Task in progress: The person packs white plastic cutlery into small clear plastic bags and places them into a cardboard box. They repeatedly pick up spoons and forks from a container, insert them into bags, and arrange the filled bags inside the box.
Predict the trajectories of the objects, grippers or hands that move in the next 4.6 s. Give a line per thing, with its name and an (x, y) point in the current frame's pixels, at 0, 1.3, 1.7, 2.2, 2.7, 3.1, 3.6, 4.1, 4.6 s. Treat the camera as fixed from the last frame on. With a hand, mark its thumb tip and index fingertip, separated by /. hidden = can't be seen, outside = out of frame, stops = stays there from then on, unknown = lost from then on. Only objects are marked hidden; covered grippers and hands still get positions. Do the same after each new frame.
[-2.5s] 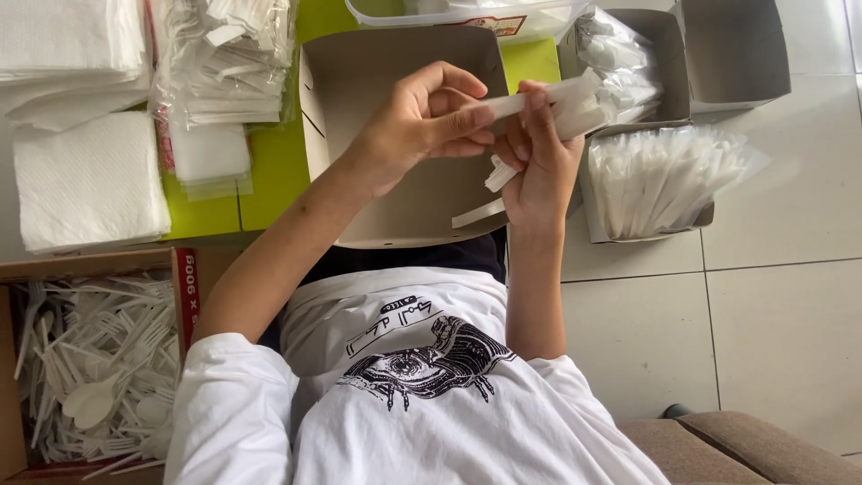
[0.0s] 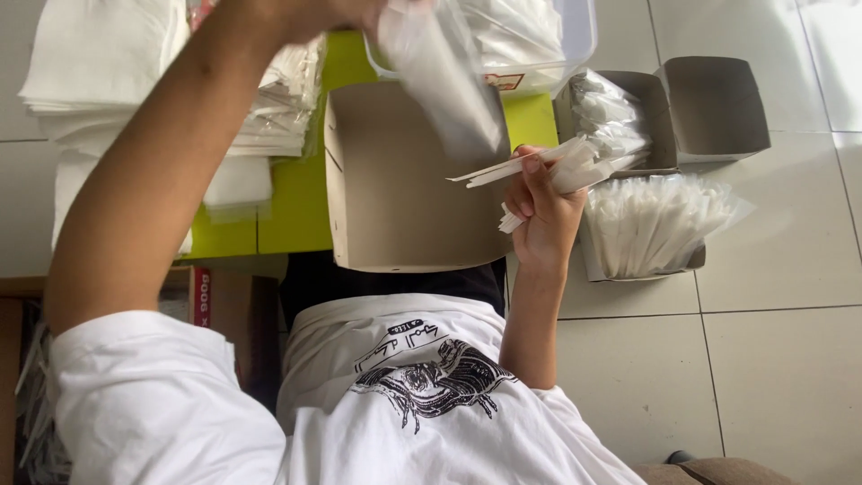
bundle of white paper-wrapped toothpicks: (563, 172) (591, 195) (577, 173) (563, 150) (510, 155) (495, 133) (477, 126) (495, 147) (516, 141)
clear bag with napkin and cutlery: (442, 74) (442, 193) (441, 197) (437, 206) (421, 176) (431, 193) (424, 191) (412, 186) (424, 181)
white paper-wrapped toothpick: (492, 170) (490, 160) (493, 161) (449, 152) (396, 126) (426, 151) hidden hidden hidden
left hand: (426, 20)/(413, 21) (434, 189)/(439, 173) (437, 198)/(443, 167) (443, 183)/(448, 177) (409, 149)/(413, 133) (440, 157)/(437, 153) (431, 155)/(435, 129) (407, 142)/(399, 134) (418, 152)/(407, 144)
right hand: (528, 157)/(517, 154) (526, 153)/(537, 147) (497, 146)/(506, 148) (502, 135)/(503, 145) (517, 125)/(506, 101) (442, 128)/(441, 117) (433, 132)/(436, 106) (435, 167)/(444, 145) (452, 149)/(464, 138)

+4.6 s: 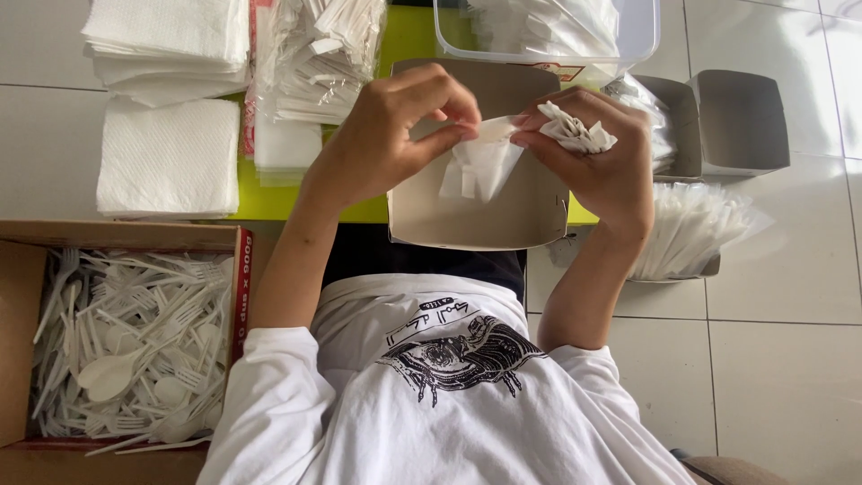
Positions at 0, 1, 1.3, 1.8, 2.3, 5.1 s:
bundle of white paper-wrapped toothpicks: (575, 131) (503, 153) (498, 191) (519, 139) (550, 169) (634, 179)
clear bag with napkin and cutlery: (481, 162) (479, 195) (479, 225) (450, 207) stops
left hand: (479, 132)/(471, 123) (443, 217)/(449, 189) (450, 233)/(455, 207) (477, 200)/(472, 157) (473, 157)/(504, 167) outside
right hand: (509, 133)/(523, 123) (505, 165)/(504, 155) (507, 203)/(506, 189) (502, 157)/(504, 146) (506, 158)/(511, 135) (609, 151)/(610, 142)

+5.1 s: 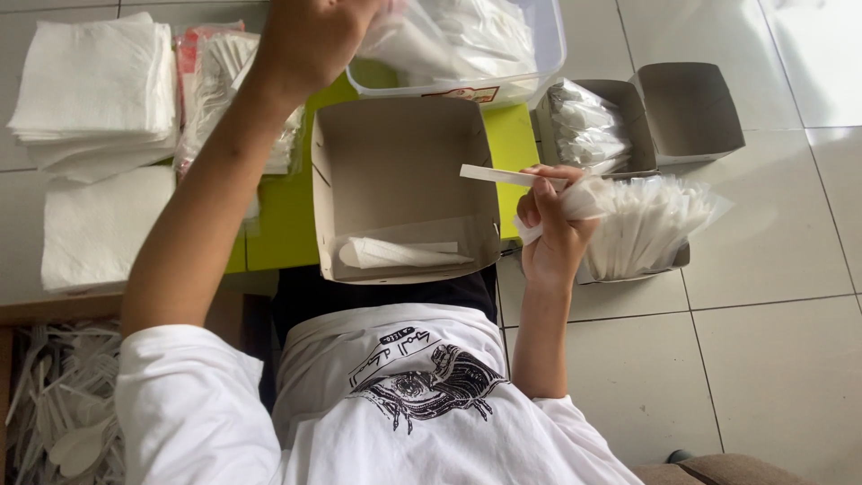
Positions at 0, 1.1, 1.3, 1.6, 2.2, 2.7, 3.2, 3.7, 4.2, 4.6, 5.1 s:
bundle of white paper-wrapped toothpicks: (568, 205) (443, 215) (451, 194) (477, 176) (568, 153) (536, 150) (470, 152) (485, 146) (441, 183) (436, 216) (544, 151)
clear bag with napkin and cutlery: (418, 43) (394, 186) (395, 185) (412, 177) (421, 152) (427, 172) (413, 168) (427, 145) (401, 154) (421, 221) (447, 209)
white paper-wrapped toothpick: (505, 176) hidden hidden hidden (482, 137) (454, 142) hidden hidden hidden hidden hidden
left hand: (372, 4)/(332, 33) (399, 167)/(411, 148) (420, 214)/(417, 121) (451, 215)/(430, 120) (425, 159)/(420, 150) (438, 161)/(440, 145) (440, 148)/(446, 122) (394, 111)/(388, 106) (381, 167)/(381, 145) (397, 201)/(406, 205) (400, 349)/(403, 348)
right hand: (540, 181)/(540, 173) (446, 194)/(403, 168) (446, 173)/(418, 154) (448, 152)/(438, 144) (511, 131)/(530, 130) (478, 130)/(491, 132) (435, 152)/(435, 135) (441, 182)/(464, 159) (442, 176)/(450, 175) (437, 233)/(435, 202) (502, 158)/(501, 147)

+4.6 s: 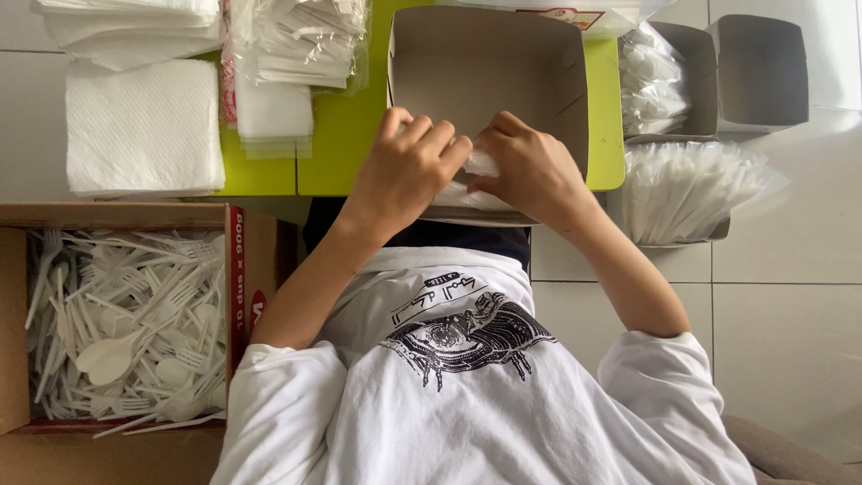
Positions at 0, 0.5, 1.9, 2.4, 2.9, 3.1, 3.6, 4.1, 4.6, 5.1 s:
bundle of white paper-wrapped toothpicks: (482, 163) (628, 102) (618, 58) (729, 129) (704, 139) (671, 135) (566, 136) (523, 168) (641, 102) (561, 141)
clear bag with napkin and cutlery: (469, 167) (509, 157) stops
clear bag with napkin and cutlery: hidden hidden (570, 54) (708, 109) (686, 98) (639, 86) (421, 117) (445, 200) (467, 210) (468, 208)
white paper-wrapped toothpick: hidden hidden hidden hidden (565, 142) (565, 142) (559, 133) (552, 125) (546, 117) hidden
left hand: (445, 140)/(455, 147) (451, 311)/(446, 307) (395, 315)/(412, 306) (457, 285)/(475, 280) (466, 250)/(453, 259) (455, 264)/(452, 273) (425, 132)/(402, 100) (449, 229)/(417, 137) (476, 227)/(462, 152) (464, 195)/(471, 163)
right hand: (479, 183)/(484, 147) (575, 104)/(577, 90) (588, 71)/(607, 55) (621, 150)/(666, 90) (620, 123)/(661, 107) (583, 121)/(627, 101) (504, 174)/(519, 127) (516, 174)/(513, 157) (566, 96)/(607, 63) (482, 146)/(498, 128)

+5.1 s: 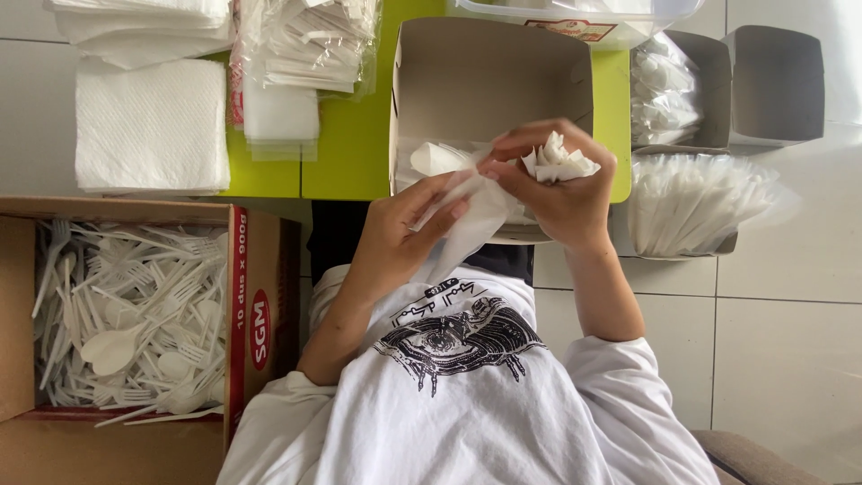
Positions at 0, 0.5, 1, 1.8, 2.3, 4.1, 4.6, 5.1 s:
bundle of white paper-wrapped toothpicks: (559, 160) (507, 185) (545, 149) (539, 89) (501, 104) (577, 90) (577, 89) (607, 47)
clear bag with napkin and cutlery: (465, 222) (458, 237) (471, 144) (497, 124) (489, 133) (535, 137) stops
left hand: (461, 210)/(469, 177) (468, 204)/(475, 178) (434, 111)/(411, 55) (433, 135)/(432, 119) (447, 129)/(450, 90) unknown
right hand: (480, 162)/(496, 146) (477, 201)/(467, 185) (495, 185)/(500, 160) (526, 122)/(525, 112) (496, 132)/(488, 96) (565, 79)/(558, 40) (578, 60)/(575, 55) (610, 33)/(589, 22)

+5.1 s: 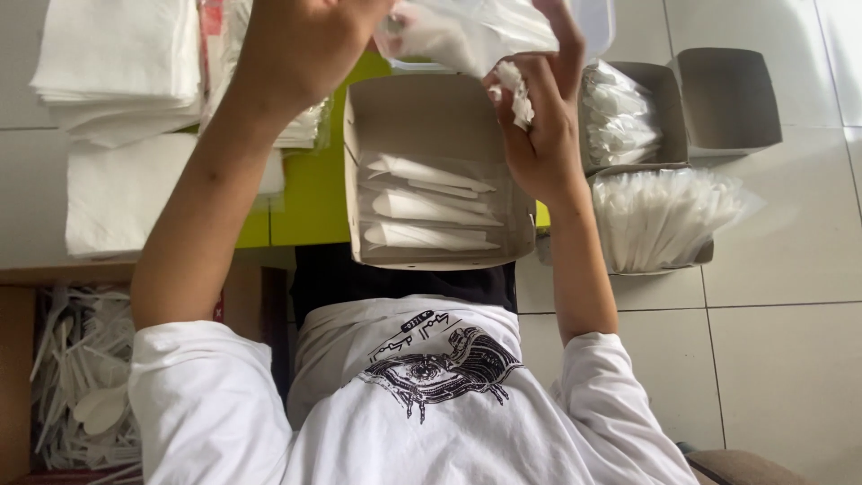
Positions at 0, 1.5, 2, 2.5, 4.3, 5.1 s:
bundle of white paper-wrapped toothpicks: (513, 94) (554, 39) (511, 67) (468, 121) (533, 157) hidden
clear bag with napkin and cutlery: hidden (431, 168) (425, 162) (421, 159) (412, 115) (429, 128)
white paper-wrapped toothpick: hidden (478, 66) (457, 118) hidden hidden hidden
right hand: (514, 83)/(493, 77) (470, 55)/(493, 57) (457, 78)/(456, 70) (448, 133)/(453, 120) (450, 129)/(437, 116) (505, 179)/(490, 183)

